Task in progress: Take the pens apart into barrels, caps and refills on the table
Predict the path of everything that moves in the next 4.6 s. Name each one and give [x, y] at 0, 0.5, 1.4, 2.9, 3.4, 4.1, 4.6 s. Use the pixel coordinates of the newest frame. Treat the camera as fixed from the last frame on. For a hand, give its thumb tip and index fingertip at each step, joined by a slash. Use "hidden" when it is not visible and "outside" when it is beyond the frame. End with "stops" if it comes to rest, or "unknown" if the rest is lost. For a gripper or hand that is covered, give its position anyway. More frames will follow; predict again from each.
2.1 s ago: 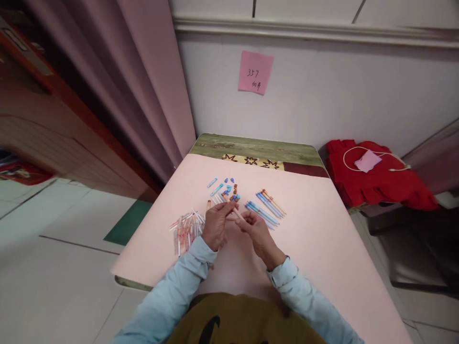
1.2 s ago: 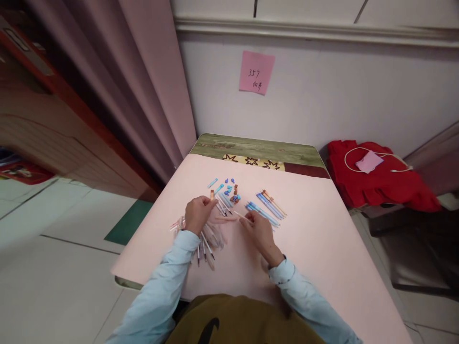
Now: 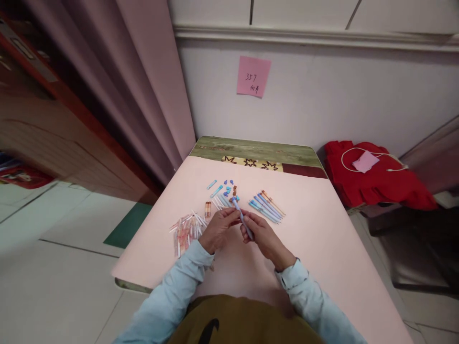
light blue pen: [264, 213] [264, 213] [264, 213] [243, 216] [241, 225] [235, 219] [237, 224]
left hand: [241, 211]/[245, 214] [234, 207]/[236, 210] [222, 200]/[222, 203] [242, 212]/[247, 211] [240, 210]/[246, 213] [236, 211]/[240, 218] [235, 208]/[239, 212]
right hand: [245, 216]/[242, 223] [236, 227]/[236, 229] [240, 220]/[245, 222] [244, 219]/[241, 228] [239, 217]/[235, 228] [237, 224]/[232, 234] [236, 216]/[231, 228]

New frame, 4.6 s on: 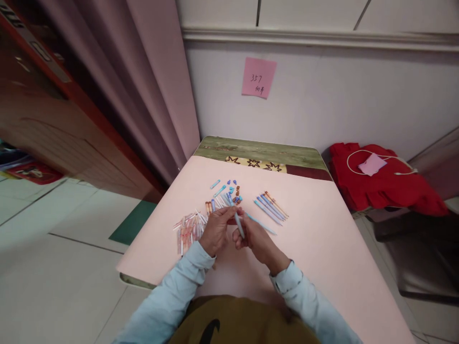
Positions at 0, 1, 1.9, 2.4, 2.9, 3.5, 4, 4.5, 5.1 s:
light blue pen: [240, 225] [232, 214] [236, 205] [233, 215] stops
light blue pen with turquoise cap: [263, 226] [263, 226] [253, 219] [249, 216] [258, 218] [248, 222] [244, 222] [233, 220] [243, 207]
blue pen cap: hidden hidden [208, 195] [205, 195] [201, 189] hidden hidden [203, 190] [204, 194]
left hand: [238, 208]/[242, 213] [228, 202]/[229, 206] [208, 198]/[204, 200] [208, 198]/[206, 197] [204, 197]/[205, 194] [196, 190]/[200, 186] [207, 190]/[211, 185] [237, 211]/[243, 212] [202, 177]/[200, 172]
right hand: [238, 216]/[234, 228] [233, 215]/[233, 223] [240, 208]/[240, 207] [251, 217]/[251, 215] [264, 223]/[265, 224] [254, 227]/[256, 232] [248, 225]/[250, 227] [239, 215]/[235, 225] [249, 215]/[247, 220]

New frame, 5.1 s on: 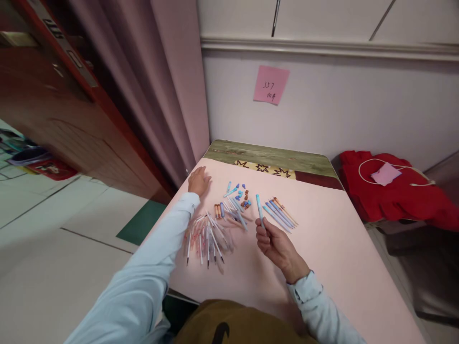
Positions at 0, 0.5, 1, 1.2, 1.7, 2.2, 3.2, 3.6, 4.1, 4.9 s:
light blue pen with turquoise cap: [260, 211] [269, 222] [246, 210] [246, 206] [250, 210] [245, 204] [263, 200] [254, 212] [253, 216] hidden
lavender pen with turquoise cap: [276, 219] [276, 219] [276, 219] [276, 219] [276, 219] [276, 219] hidden hidden [274, 213] [249, 212]
white pen refill: hidden hidden hidden hidden hidden [237, 196] [248, 210] [243, 208] [256, 213] hidden
left hand: [212, 180]/[210, 174] [216, 199]/[218, 198] [244, 206]/[250, 207] [247, 206]/[252, 205] [249, 200]/[249, 203] [242, 193]/[241, 195] [232, 206]/[230, 206] [232, 206]/[230, 206] [227, 202]/[227, 203] [245, 207]/[252, 204]
right hand: [261, 220]/[258, 225] [270, 228]/[267, 232] [250, 217]/[245, 221] [250, 214]/[249, 219] [253, 212]/[252, 218] [255, 208]/[252, 212] [266, 201]/[264, 199] [261, 211]/[261, 210] [281, 220]/[281, 214] [252, 213]/[248, 219]

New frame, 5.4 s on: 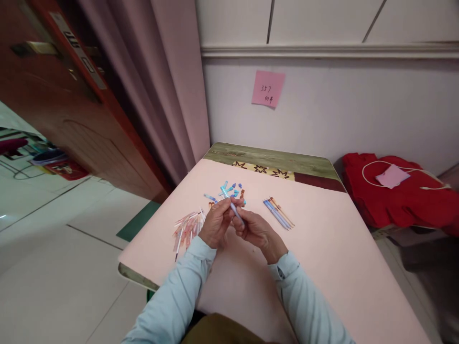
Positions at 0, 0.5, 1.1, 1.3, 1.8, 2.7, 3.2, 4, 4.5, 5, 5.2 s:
lavender pen with turquoise cap: [236, 211] [238, 209] [238, 208] [240, 207] [248, 204] [254, 200] [247, 211] hidden hidden hidden hidden
lavender pen with blue cap: [276, 215] [276, 215] [276, 215] [276, 215] [276, 215] [276, 215] [272, 208] [242, 212] [231, 207] [237, 209] [237, 210]
white pen refill: hidden hidden hidden hidden [233, 199] [231, 217] hidden hidden hidden hidden hidden
left hand: [230, 199]/[238, 202] [234, 198]/[239, 201] [230, 197]/[234, 200] [230, 197]/[233, 199] [226, 195]/[227, 198] [226, 208]/[224, 213] [225, 205]/[224, 210] [238, 201]/[242, 201] [232, 201]/[239, 206] [229, 199]/[233, 201] [230, 199]/[233, 201]
right hand: [237, 207]/[235, 215] [239, 203]/[235, 219] [238, 208]/[241, 214] [239, 207]/[242, 211] [245, 207]/[250, 208] [254, 203]/[254, 200] [272, 212]/[277, 211] [241, 211]/[240, 218] [234, 211]/[236, 224] [235, 210]/[239, 217] [238, 206]/[239, 217]

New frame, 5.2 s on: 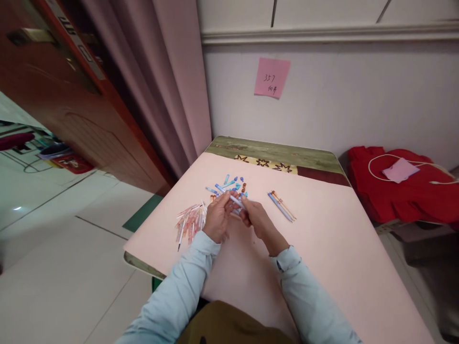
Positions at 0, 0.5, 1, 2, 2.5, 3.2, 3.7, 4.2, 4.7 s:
lavender pen with blue cap: [237, 202] [251, 200] [256, 187] [247, 201] hidden hidden hidden hidden hidden
lavender pen with dark blue cap: [280, 208] [280, 208] [280, 208] [273, 198] [255, 194] [228, 198] [231, 198] [233, 198] [237, 200]
left hand: [230, 191]/[233, 193] [229, 195]/[227, 199] [229, 199]/[225, 208] [211, 189]/[212, 195] [248, 199]/[249, 201] [229, 194]/[237, 194] [231, 193]/[236, 195] [232, 193]/[237, 194] [229, 191]/[232, 191]
right hand: [239, 199]/[240, 209] [247, 201]/[251, 201] [256, 192]/[256, 189] [281, 205]/[281, 204] [256, 198]/[258, 201] [233, 202]/[232, 212] [234, 203]/[235, 213] [233, 205]/[236, 211] [235, 206]/[241, 208]

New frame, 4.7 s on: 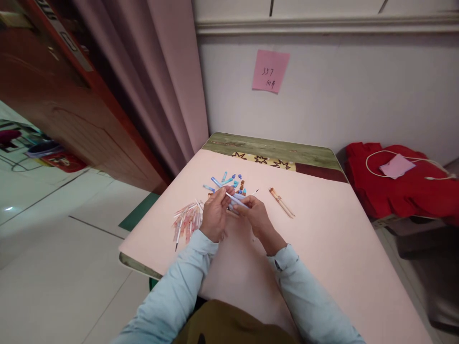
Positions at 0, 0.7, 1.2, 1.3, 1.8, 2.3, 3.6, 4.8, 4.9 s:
lavender pen with dark blue cap: [235, 199] [243, 199] [243, 207] [243, 202] [247, 203] hidden hidden hidden hidden
peach pen with brown cap: [280, 204] [280, 204] [280, 204] [280, 204] [275, 196] [241, 205] [232, 204] [247, 197] [252, 196]
left hand: [227, 189]/[230, 189] [225, 203]/[222, 206] [229, 207]/[233, 197] [229, 208]/[232, 199] [230, 201]/[231, 199] [236, 191]/[243, 190] [228, 193]/[231, 195] [230, 186]/[229, 190] [229, 188]/[228, 192]
right hand: [234, 205]/[240, 206] [249, 200]/[249, 198] [244, 211]/[245, 207] [246, 207]/[246, 200] [280, 204]/[285, 204] [242, 195]/[241, 211] [231, 205]/[233, 212] [245, 198]/[247, 201] [247, 197]/[249, 198]

